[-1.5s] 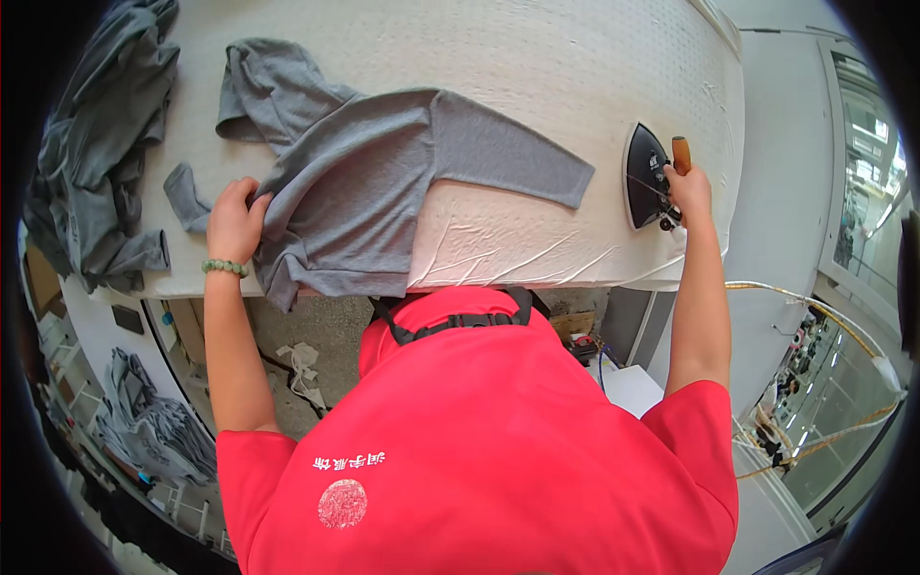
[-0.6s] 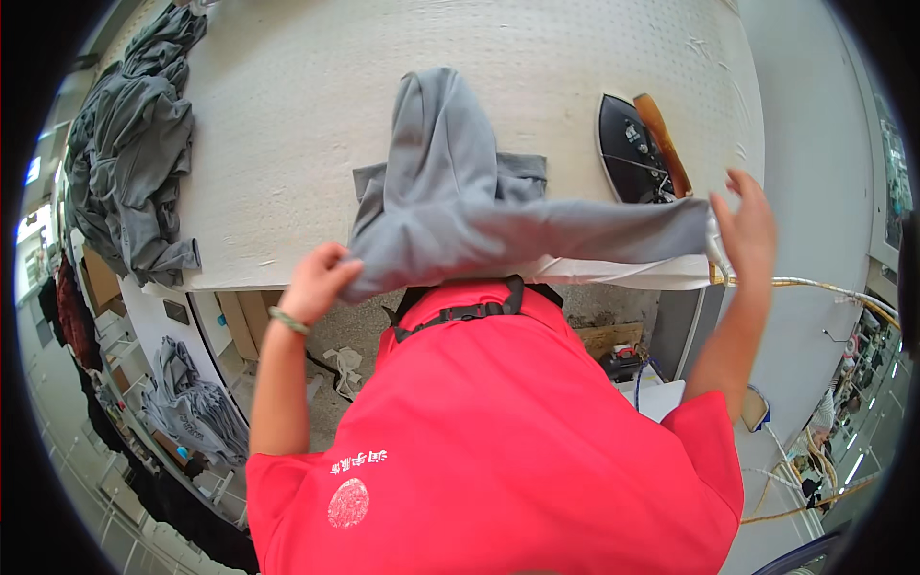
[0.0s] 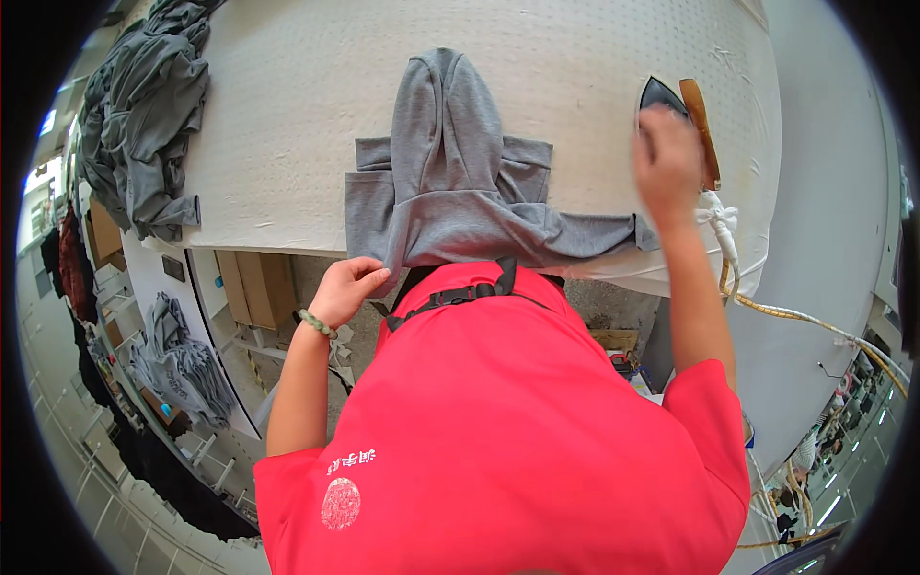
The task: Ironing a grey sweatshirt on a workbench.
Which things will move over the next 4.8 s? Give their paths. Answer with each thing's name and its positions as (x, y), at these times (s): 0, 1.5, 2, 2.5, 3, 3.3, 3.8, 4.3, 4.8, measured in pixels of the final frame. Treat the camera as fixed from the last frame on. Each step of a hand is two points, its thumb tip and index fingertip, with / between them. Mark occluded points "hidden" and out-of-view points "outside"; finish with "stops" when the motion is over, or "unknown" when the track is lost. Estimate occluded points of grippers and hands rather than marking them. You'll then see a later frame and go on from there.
grey hooded sweatshirt with MERCI print: (448, 204) (449, 199) (452, 201) (457, 201) (441, 210) (424, 219) (361, 155) (241, 38) (547, 60)
left hand: (384, 272)/(385, 272) (343, 245)/(337, 244) (356, 236)/(345, 225) (366, 238)/(355, 235) (364, 306)/(352, 307) (376, 348)/(368, 339) (223, 197)/(213, 188) unknown
right hand: (633, 141)/(641, 120) (566, 184)/(571, 177) (565, 184)/(575, 184) (569, 197)/(576, 195) (549, 186)/(557, 182) (480, 146)/(487, 140) (545, 73)/(549, 67) (567, 160)/(593, 135) (709, 259)/(718, 251)

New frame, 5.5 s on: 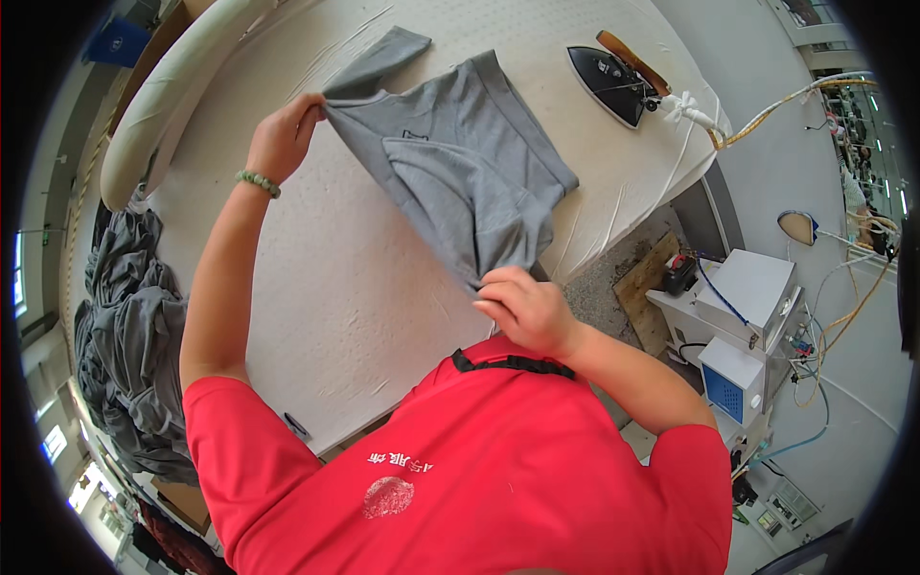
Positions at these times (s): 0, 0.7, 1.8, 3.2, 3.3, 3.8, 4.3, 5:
grey hooded sweatshirt with MERCI print: (453, 165) (437, 167) (436, 184) (459, 171) (459, 170) (464, 169) (452, 170) (459, 163)
left hand: (317, 108)/(321, 100) (490, 246)/(487, 226) (446, 358)/(429, 356) (472, 90)/(463, 80) (476, 93)/(466, 80) (479, 96)/(473, 87) (457, 73)/(450, 69) (360, 63)/(363, 54)
right hand: (483, 302)/(490, 292) (444, 314)/(439, 308) (541, 205)/(536, 194) (485, 86)/(500, 94) (486, 86)/(500, 92) (484, 83)/(496, 91) (522, 192)/(534, 175) (554, 243)/(559, 234)

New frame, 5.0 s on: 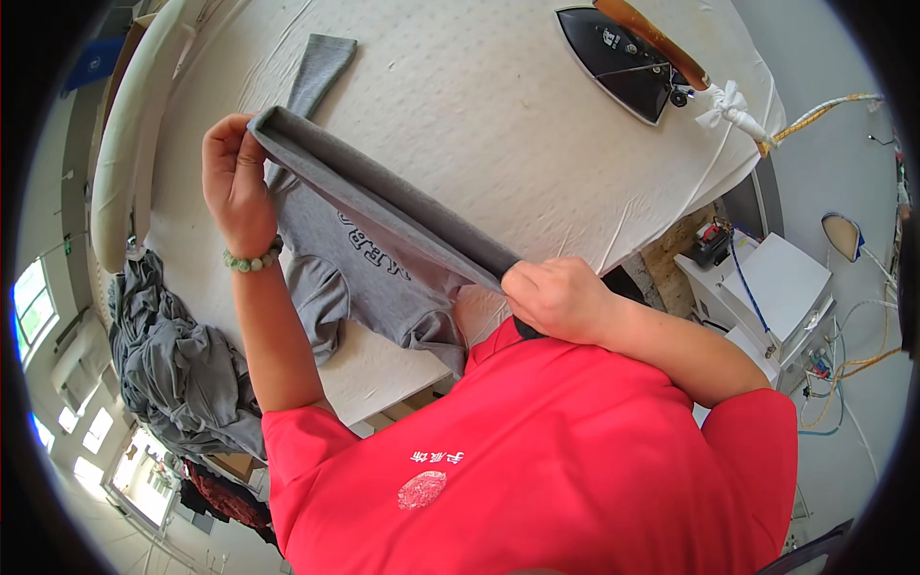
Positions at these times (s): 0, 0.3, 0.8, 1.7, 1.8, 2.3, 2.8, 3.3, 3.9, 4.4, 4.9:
grey hooded sweatshirt with MERCI print: (381, 237) (379, 238) (428, 206) (400, 196) (401, 201) (408, 209) (408, 208) (408, 191) (415, 200) stops
left hand: (249, 132)/(252, 115) (246, 108)/(246, 89) (400, 54)/(407, 46) (473, 129)/(437, 87) (479, 125)/(438, 82) (553, 186)/(520, 150) (545, 254)/(529, 237) (460, 342)/(454, 351) (416, 304)/(400, 301) (521, 190)/(494, 155) (521, 186)/(490, 153)
right hand: (516, 296)/(521, 291) (517, 296)/(527, 290) (542, 222)/(561, 215) (519, 184)/(525, 173) (542, 209)/(548, 194) (456, 193)/(441, 136) (459, 188)/(449, 123) unknown

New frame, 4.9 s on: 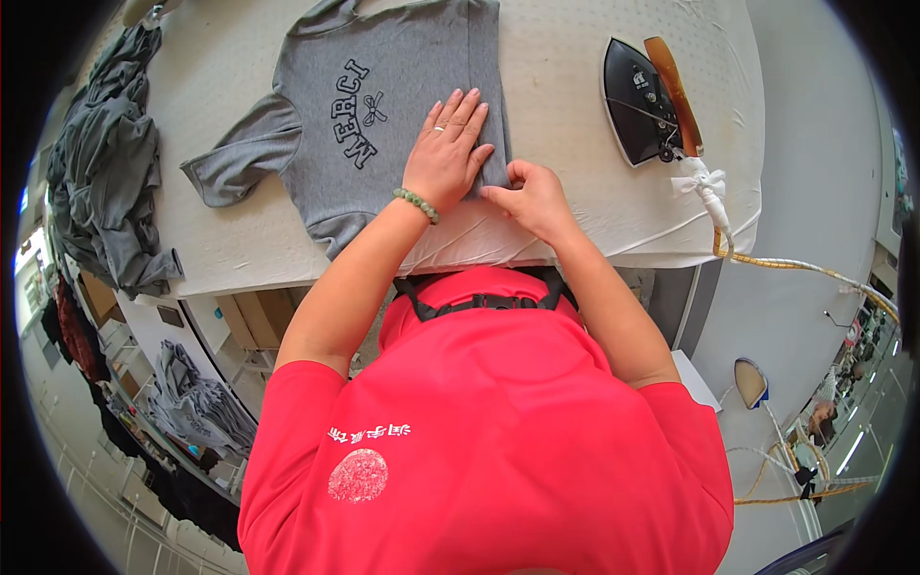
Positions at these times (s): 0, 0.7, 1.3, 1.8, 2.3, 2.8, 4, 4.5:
left hand: (489, 148)/(483, 106) (501, 167)/(499, 121) (500, 172)/(493, 121) (496, 165)/(484, 114) (500, 157)/(493, 114) (509, 158)/(495, 111) (312, 234)/(308, 231) (332, 208)/(333, 218)
right hand: (490, 191)/(507, 189) (508, 180)/(514, 144) (485, 82)/(493, 55) (494, 134)/(502, 132) (499, 142)/(493, 151) (503, 141)/(501, 153) (464, 144)/(471, 93) (299, 156)/(299, 159)

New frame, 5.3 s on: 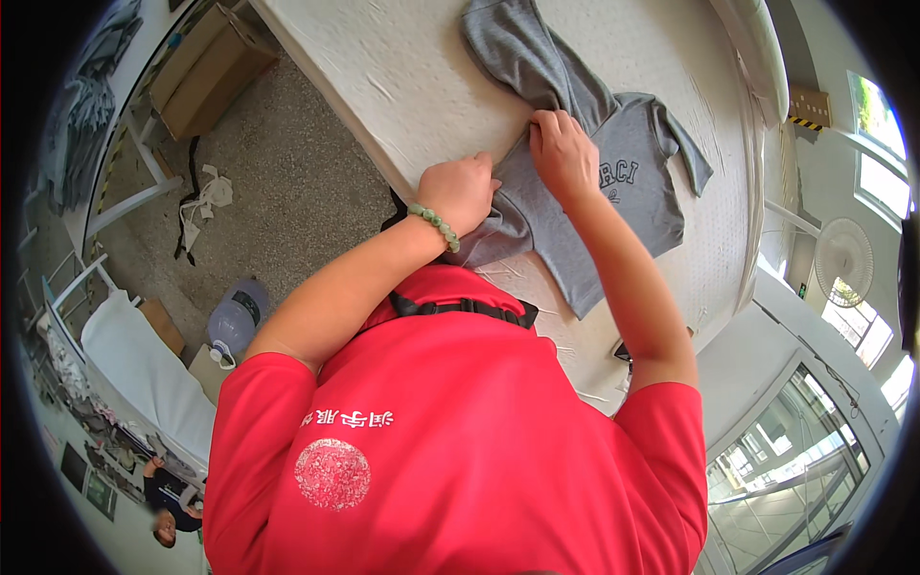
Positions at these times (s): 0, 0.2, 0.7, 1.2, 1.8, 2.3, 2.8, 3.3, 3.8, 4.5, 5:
grey hooded sweatshirt with MERCI print: (604, 187) (600, 192) (603, 198) (602, 203) (590, 195) (582, 194) (582, 191) (587, 190) (585, 194) (597, 198) (579, 192)
left hand: (497, 181)/(478, 177) (493, 184)/(474, 178) (474, 247)/(461, 252) (491, 178)/(479, 177) (491, 189)/(491, 183) (489, 192)/(488, 184) (480, 177)/(482, 167) (600, 96)/(587, 84) (584, 85)/(580, 76) (602, 80)/(623, 87) (596, 75)/(620, 83)
right hand: (532, 138)/(537, 128) (509, 165)/(527, 132) (502, 174)/(527, 127) (511, 189)/(528, 151) (524, 233)/(529, 230) (521, 232)/(525, 228) (524, 242)/(530, 238) (644, 90)/(642, 82) (635, 92)/(637, 87) (717, 135)/(720, 130) (651, 225)/(675, 212)

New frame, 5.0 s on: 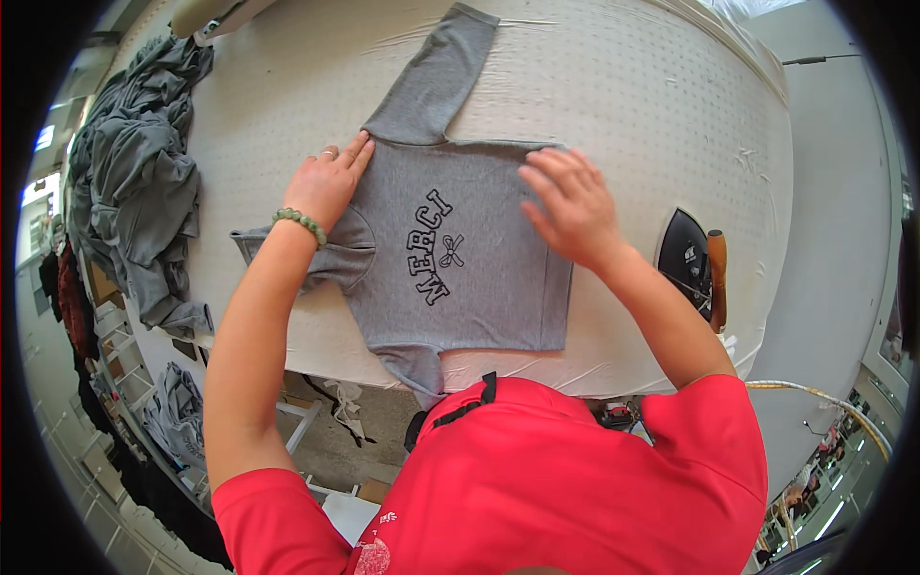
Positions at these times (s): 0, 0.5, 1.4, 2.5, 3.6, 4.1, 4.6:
grey hooded sweatshirt with MERCI print: (457, 247) (462, 246) (462, 246) (462, 246) (482, 209) (491, 203) (463, 233)
black steam iron with wooden handle: (691, 267) (691, 267) (560, 241) (402, 183) (383, 317) (366, 345) (564, 358)
left hand: (346, 174)/(368, 142) (351, 168)/(373, 137) (369, 159)/(382, 136) (389, 334)/(363, 308) (443, 382)/(447, 384) (462, 384)/(464, 383) (409, 384)/(407, 386)
right hand: (532, 201)/(529, 165) (427, 206)/(430, 154) (584, 223)/(604, 221) (401, 159)/(433, 140) (390, 292)/(411, 264) (372, 326)/(380, 297) (575, 342)/(591, 317)

